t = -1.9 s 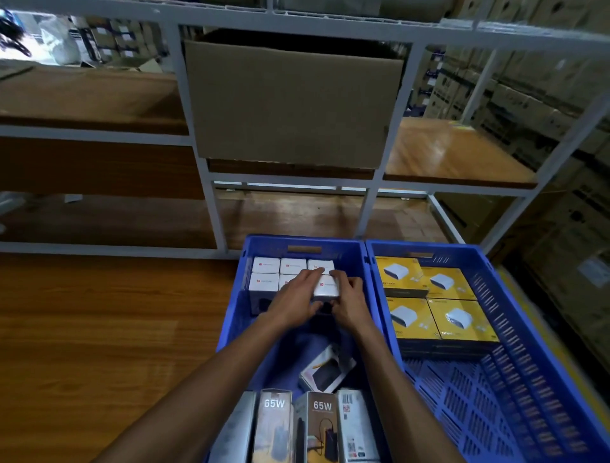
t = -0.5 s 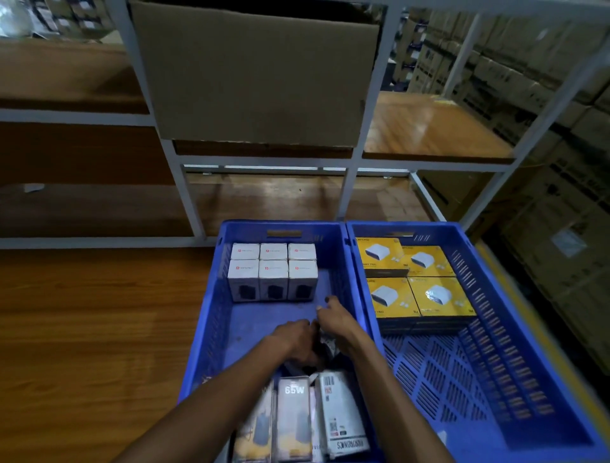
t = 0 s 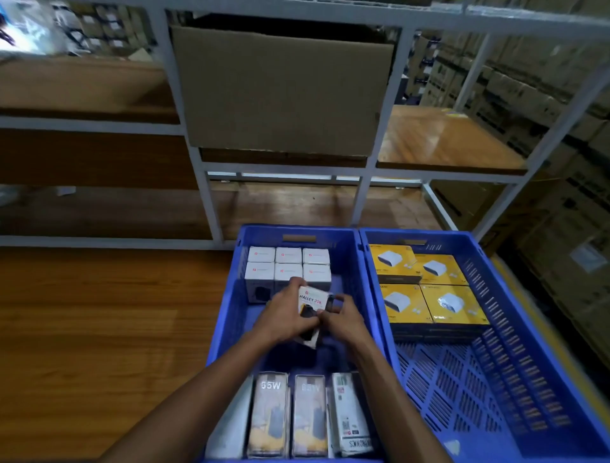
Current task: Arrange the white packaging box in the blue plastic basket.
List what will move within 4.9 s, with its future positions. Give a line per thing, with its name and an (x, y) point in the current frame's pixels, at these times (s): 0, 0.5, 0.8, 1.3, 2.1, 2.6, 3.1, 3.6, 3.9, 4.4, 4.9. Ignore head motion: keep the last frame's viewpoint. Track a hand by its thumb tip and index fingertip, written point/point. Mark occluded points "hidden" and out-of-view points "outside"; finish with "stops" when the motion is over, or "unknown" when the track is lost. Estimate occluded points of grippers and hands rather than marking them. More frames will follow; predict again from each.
white charger box: (311, 313) (276, 295) (265, 296) (253, 290) (248, 297) stops
white charger box: (270, 415) (270, 415) (270, 415) (270, 415) (270, 415) (270, 415) (276, 415) (289, 330) (297, 320) (301, 294) (290, 297)
left hand: (323, 317)/(308, 288) (269, 300)/(268, 285) (252, 304)/(253, 284) (259, 309)/(260, 302) (263, 336)/(260, 334) (302, 380)/(289, 363) (299, 390)/(295, 361) (276, 279)/(289, 303) (285, 285)/(292, 296) (300, 299)/(298, 269) (286, 300)/(289, 281)
right hand: (318, 315)/(330, 302) (293, 311)/(293, 282) (278, 309)/(280, 283) (281, 309)/(278, 302) (286, 326)/(273, 327) (306, 336)/(295, 332) (303, 338)/(294, 342) (302, 320)/(292, 320) (323, 311)/(300, 320) (321, 294)/(311, 297) (301, 298)/(298, 306)

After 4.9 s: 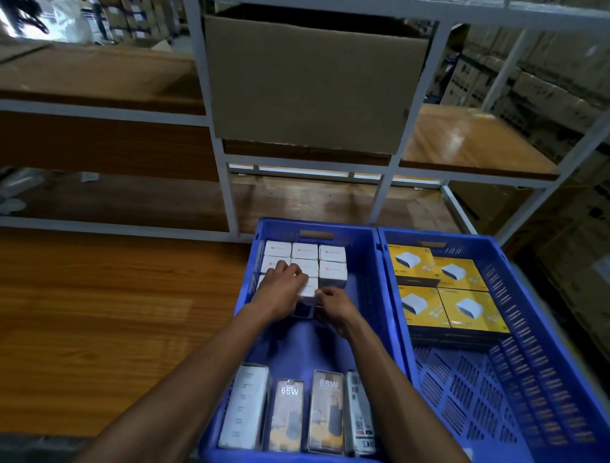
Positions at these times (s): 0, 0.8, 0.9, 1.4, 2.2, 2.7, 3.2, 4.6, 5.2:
white charger box: (327, 411) (326, 414) (327, 415) (325, 346) (325, 320) (343, 288) (335, 292) (331, 297) (331, 297)
white charger box: (360, 413) (360, 413) (360, 413) (360, 413) (360, 413) (360, 413) (360, 413) (349, 418) (318, 324)
left hand: (301, 296)/(304, 277) (343, 392)/(338, 370) (347, 404)/(339, 375) (338, 329)/(329, 316) (318, 291)/(319, 288) (338, 294)/(340, 264) (326, 300)/(330, 280) (361, 405)/(373, 361) (310, 296)/(312, 282)
right hand: (316, 295)/(313, 302) (337, 331)/(331, 324) (336, 337)/(329, 330) (335, 314)/(337, 312) (344, 305)/(329, 314) (360, 286)/(348, 289) (344, 294)/(346, 295) (356, 311)/(350, 320) (325, 324)/(332, 303)

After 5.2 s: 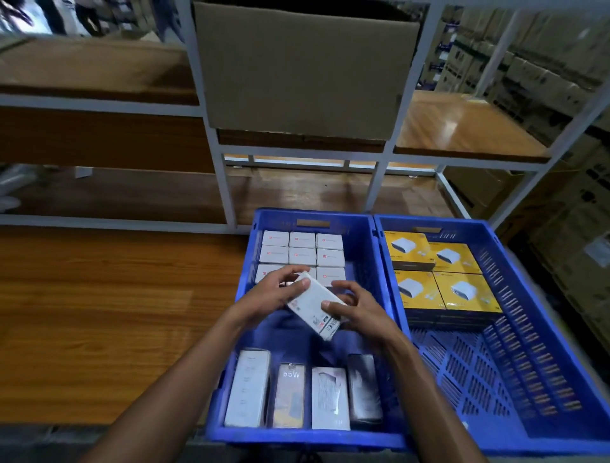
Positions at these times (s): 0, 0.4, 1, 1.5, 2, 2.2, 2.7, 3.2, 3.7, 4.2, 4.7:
white charger box: (317, 305) (314, 284) (307, 274) (288, 290) (273, 301) (252, 289) (248, 294) stops
white charger box: (248, 388) (248, 388) (248, 388) (248, 388) (248, 388) (248, 388) (248, 388) (248, 388) (248, 388) (281, 340) (309, 313)
left hand: (309, 282)/(310, 269) (300, 273)/(302, 275) (299, 301)/(306, 261) (291, 306)/(301, 270) (269, 309)/(273, 286) (272, 313)/(279, 299) (279, 333)/(273, 332) (275, 316)/(287, 322) (273, 291)/(288, 287) (281, 289)/(292, 285) (308, 305)/(307, 270)
right hand: (324, 308)/(330, 288) (339, 301)/(327, 278) (331, 283)/(336, 258) (307, 308)/(309, 274) (287, 306)/(291, 318) (289, 314)/(284, 318) (292, 317)/(284, 320) (298, 332)/(288, 335) (276, 376)/(250, 341) (293, 330)/(289, 310) (322, 299)/(327, 272)

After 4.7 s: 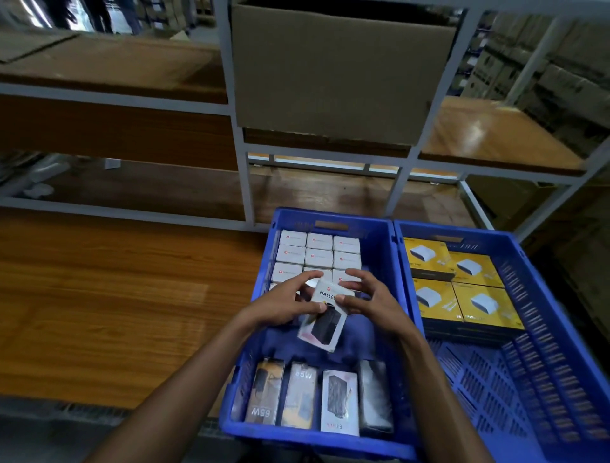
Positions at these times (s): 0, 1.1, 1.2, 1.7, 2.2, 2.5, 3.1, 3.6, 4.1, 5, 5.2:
white charger box: (326, 315) (317, 304) (315, 305) stops
white charger box: (265, 392) (265, 392) (265, 392) (265, 392) (274, 392) (272, 395) (279, 393) (301, 339) (331, 303) (350, 304) (349, 306)
left hand: (324, 307)/(324, 272) (311, 310)/(313, 283) (312, 298)/(312, 282) (307, 281)/(313, 281) (304, 278)/(312, 275) (304, 278)/(312, 275) (303, 278)/(312, 274) (301, 270)/(313, 273) (328, 303)/(323, 275) (342, 320)/(345, 291) (330, 321)/(339, 297)
right hand: (338, 301)/(344, 275) (325, 307)/(334, 304) (324, 307)/(338, 307) (280, 381)/(276, 354) (291, 387)/(275, 350) (265, 371)/(271, 353) (264, 389)/(270, 362) (311, 302)/(312, 323) (361, 290)/(339, 301) (359, 299)/(357, 299) (357, 305)/(357, 305)

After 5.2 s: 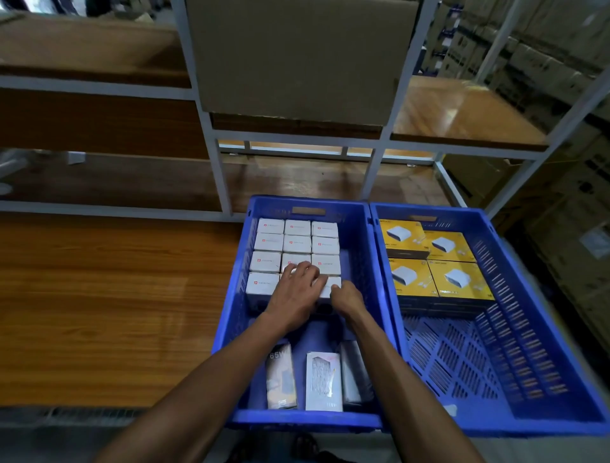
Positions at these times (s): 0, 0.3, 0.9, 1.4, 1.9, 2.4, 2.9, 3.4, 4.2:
white charger box: (281, 376) (281, 376) (281, 383) (309, 315) (298, 274) (306, 291) (302, 288) (294, 273) (291, 293)
left hand: (311, 305)/(318, 281) (312, 308)/(319, 279) (301, 353)/(276, 346) (296, 293)/(303, 280) (289, 281)/(280, 244) (296, 278)/(302, 270) (301, 279)/(298, 261) (286, 279)/(279, 249) (286, 289)/(297, 251)
right hand: (336, 287)/(336, 288) (336, 286)/(340, 288) (313, 321)/(306, 326) (332, 274)/(323, 291) (332, 261)/(316, 266) (325, 273)/(319, 256) (320, 268)/(317, 257) (309, 284)/(324, 254) (306, 289)/(314, 262)

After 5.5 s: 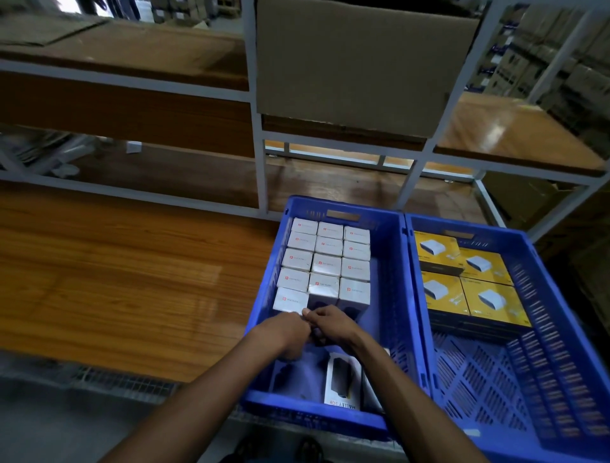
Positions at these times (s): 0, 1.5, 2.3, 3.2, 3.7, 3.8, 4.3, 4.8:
white charger box: (342, 381) (344, 382) (347, 280) (331, 307) (322, 309) stops
left hand: (294, 341)/(296, 335) (341, 368)/(338, 355) (327, 279)/(329, 253) (325, 319)/(333, 290) (320, 319)/(325, 298) (326, 320)/(325, 312) (341, 350)/(342, 346) (379, 380)/(376, 347)
right hand: (304, 311)/(314, 327) (365, 353)/(359, 352) (359, 279)/(367, 275) (351, 288)/(350, 307) (336, 320)/(332, 320) (337, 321)/(333, 322) (369, 309)/(354, 306) (375, 290)/(364, 299)

